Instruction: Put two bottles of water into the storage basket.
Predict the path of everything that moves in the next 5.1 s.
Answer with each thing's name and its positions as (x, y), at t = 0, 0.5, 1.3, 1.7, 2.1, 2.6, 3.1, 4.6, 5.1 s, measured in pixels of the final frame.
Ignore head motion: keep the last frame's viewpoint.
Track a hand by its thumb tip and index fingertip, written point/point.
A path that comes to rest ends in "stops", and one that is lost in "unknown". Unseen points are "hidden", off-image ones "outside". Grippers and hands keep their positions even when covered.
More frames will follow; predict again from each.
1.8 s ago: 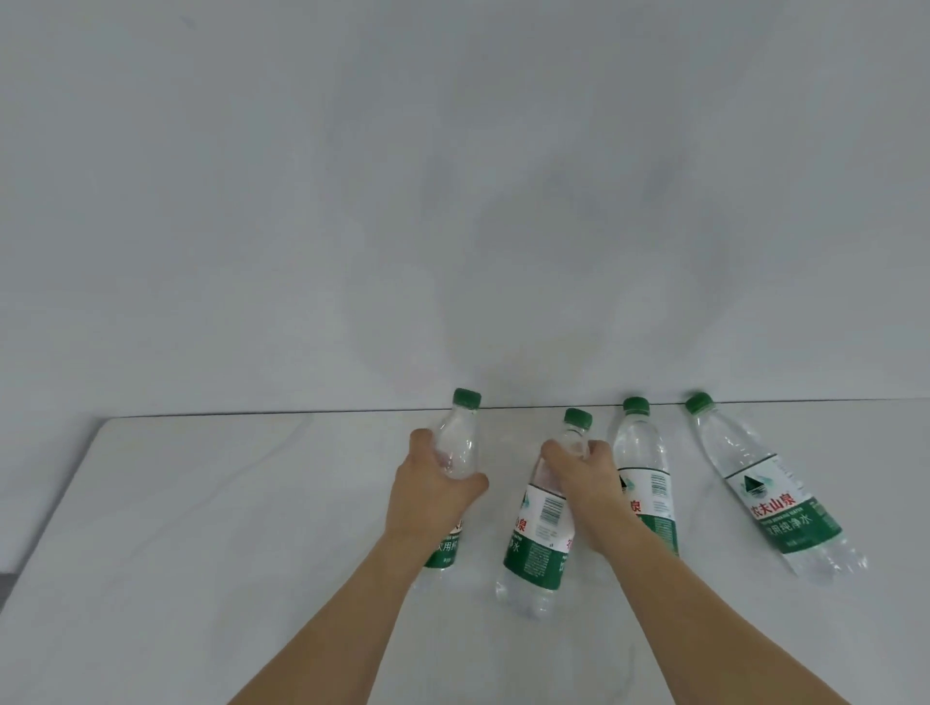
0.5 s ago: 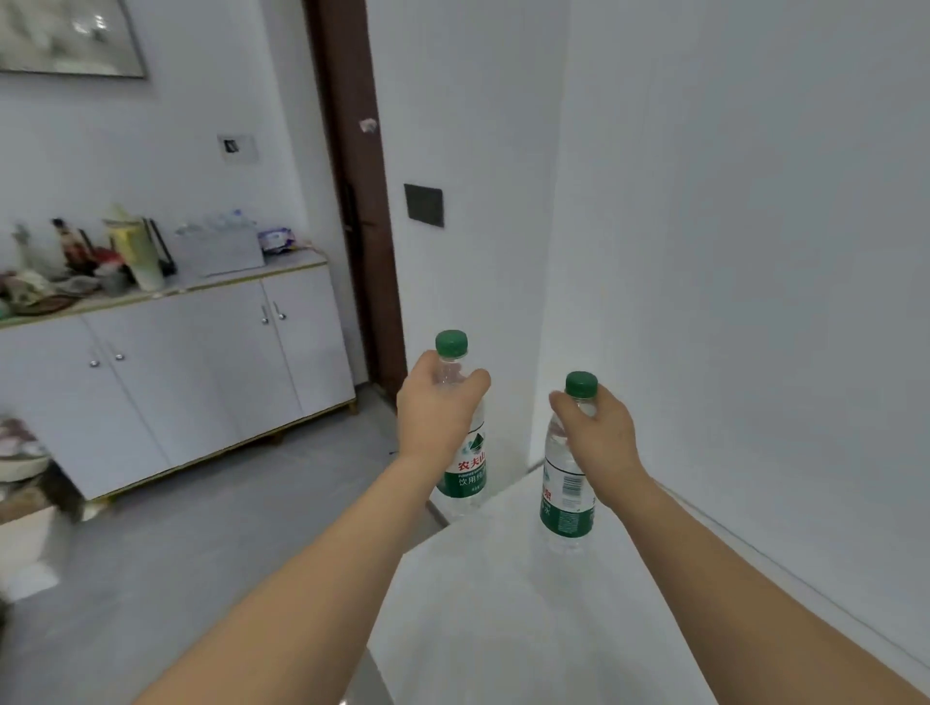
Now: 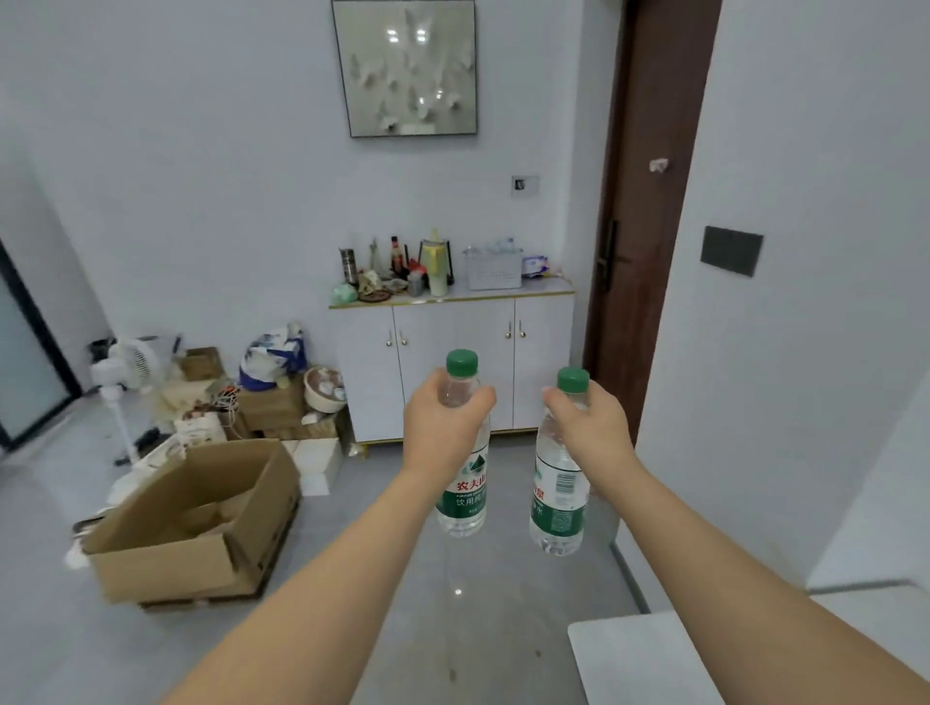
green-capped water bottle: (462, 445) (424, 377) (458, 274) (439, 248) (442, 239) (465, 225) (470, 218) (473, 240) (475, 249)
green-capped water bottle: (562, 465) (506, 392) (506, 291) (481, 262) (478, 251) (493, 233) (496, 229) (486, 238) (485, 242)
left hand: (487, 388)/(477, 389) (448, 340)/(440, 343) (469, 257)/(465, 259) (451, 236)/(449, 235) (453, 230)/(450, 230) (471, 218)/(469, 219) (475, 211)/(472, 214) (472, 234)/(469, 236) (474, 246)/(475, 242)
right hand: (547, 389)/(548, 401) (502, 342)/(505, 353) (505, 267)/(506, 273) (484, 244)/(483, 245) (481, 234)/(480, 234) (496, 220)/(493, 219) (497, 218)/(496, 220) (482, 237)/(484, 235) (479, 244)/(482, 241)

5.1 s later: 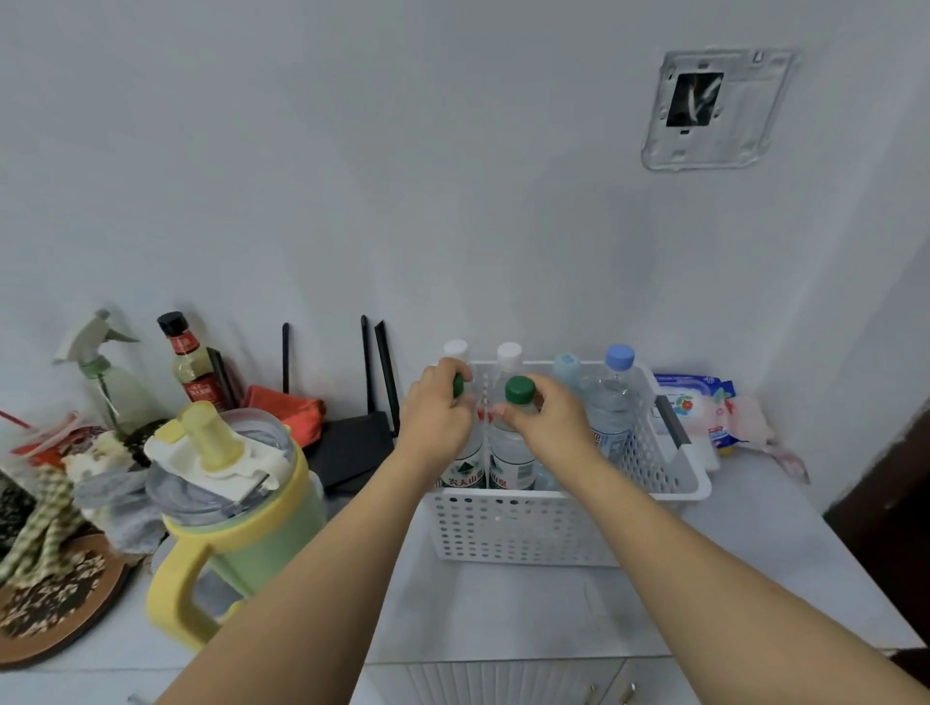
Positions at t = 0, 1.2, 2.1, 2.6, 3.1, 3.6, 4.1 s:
left hand: (468, 395)/(472, 377) (868, 414)/(848, 357) unknown
right hand: (486, 405)/(500, 391) outside unknown

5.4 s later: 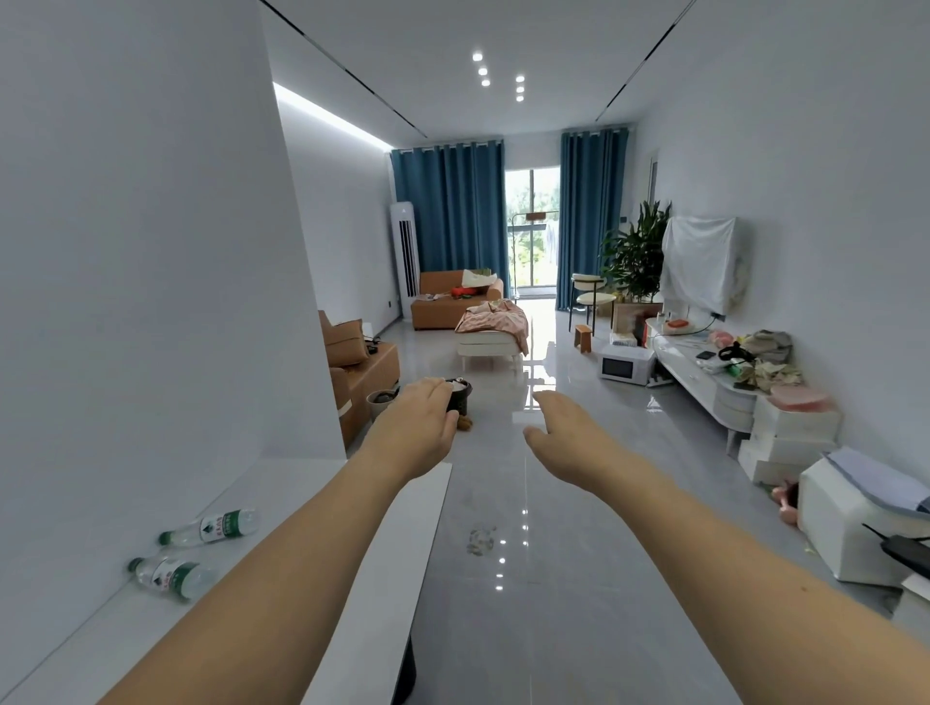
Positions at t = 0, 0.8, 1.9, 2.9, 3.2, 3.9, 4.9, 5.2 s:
green-capped water bottle: (171, 577) (171, 577) (171, 577) (171, 577) (177, 581) (179, 591) (113, 468) (75, 461)
green-capped water bottle: (212, 529) (212, 529) (212, 529) (212, 529) (211, 532) (211, 544) (158, 429) (127, 401)
left hand: (454, 405)/(451, 382) (446, 330)/(442, 320) (144, 432)/(105, 432) (140, 501)/(141, 504) (160, 541)/(139, 569) (164, 552)/(144, 576) (86, 430)/(82, 448) (31, 418)/(30, 438)
right hand: (532, 425)/(537, 402) (492, 334)/(494, 325) (221, 402)/(198, 389) (198, 470)/(196, 470) (181, 527)/(188, 516) (178, 539)/(181, 528) (122, 408)/(121, 410) (72, 365)/(77, 371)

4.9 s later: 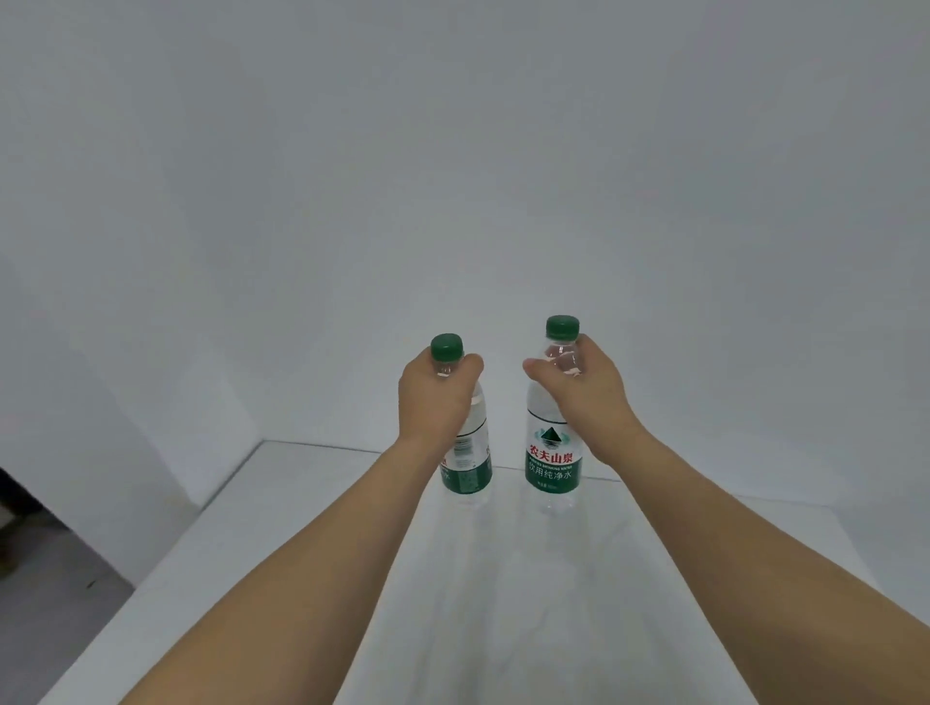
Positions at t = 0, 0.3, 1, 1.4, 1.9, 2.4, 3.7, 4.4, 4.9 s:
green-capped water bottle: (462, 422) (343, 411) outside hidden hidden hidden outside outside outside
green-capped water bottle: (555, 414) (452, 374) outside hidden hidden outside outside outside outside
left hand: (472, 359)/(461, 375) (354, 328)/(338, 351) outside unknown
right hand: (528, 357)/(543, 354) (427, 279)/(444, 288) outside unknown

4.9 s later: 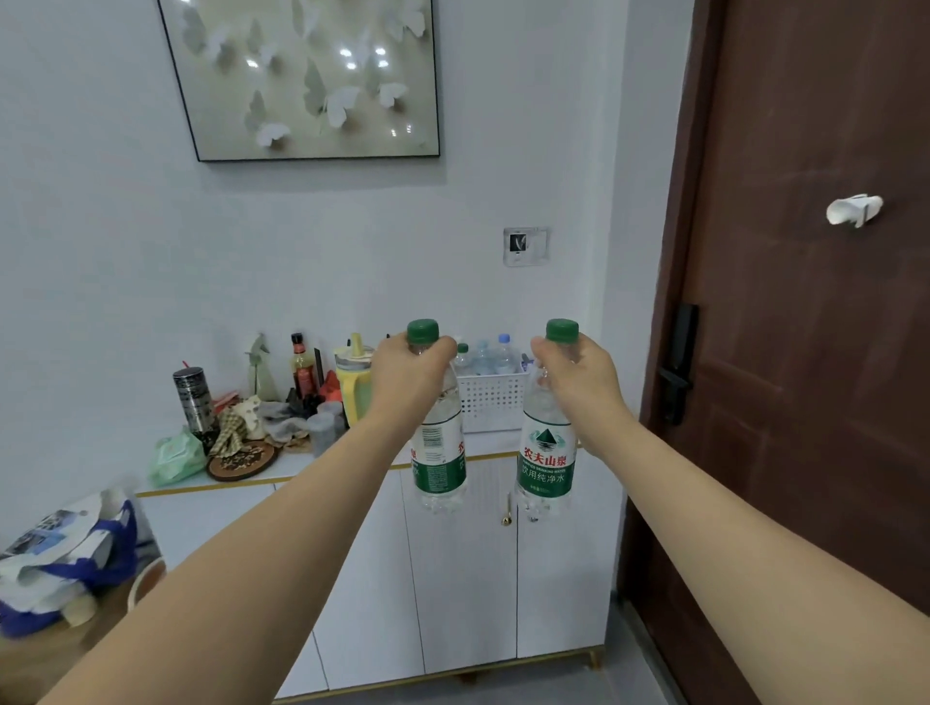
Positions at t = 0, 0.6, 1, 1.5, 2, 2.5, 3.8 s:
green-capped water bottle: (436, 417) (447, 340) (465, 323) (482, 319) (487, 342) (492, 367) (488, 364)
green-capped water bottle: (549, 422) (521, 341) (522, 322) (515, 320) (514, 350) (512, 370) (509, 361)
left hand: (449, 344)/(438, 358) (455, 294)/(448, 307) (471, 284)/(467, 293) (483, 282)/(479, 286) (490, 315)/(485, 316) (497, 342)/(489, 342) (485, 338)/(487, 325)
right hand: (534, 336)/(532, 345) (514, 288)/(515, 295) (519, 277)/(520, 283) (510, 284)/(511, 287) (505, 324)/(506, 327) (505, 350)/(510, 351) (507, 343)/(510, 343)

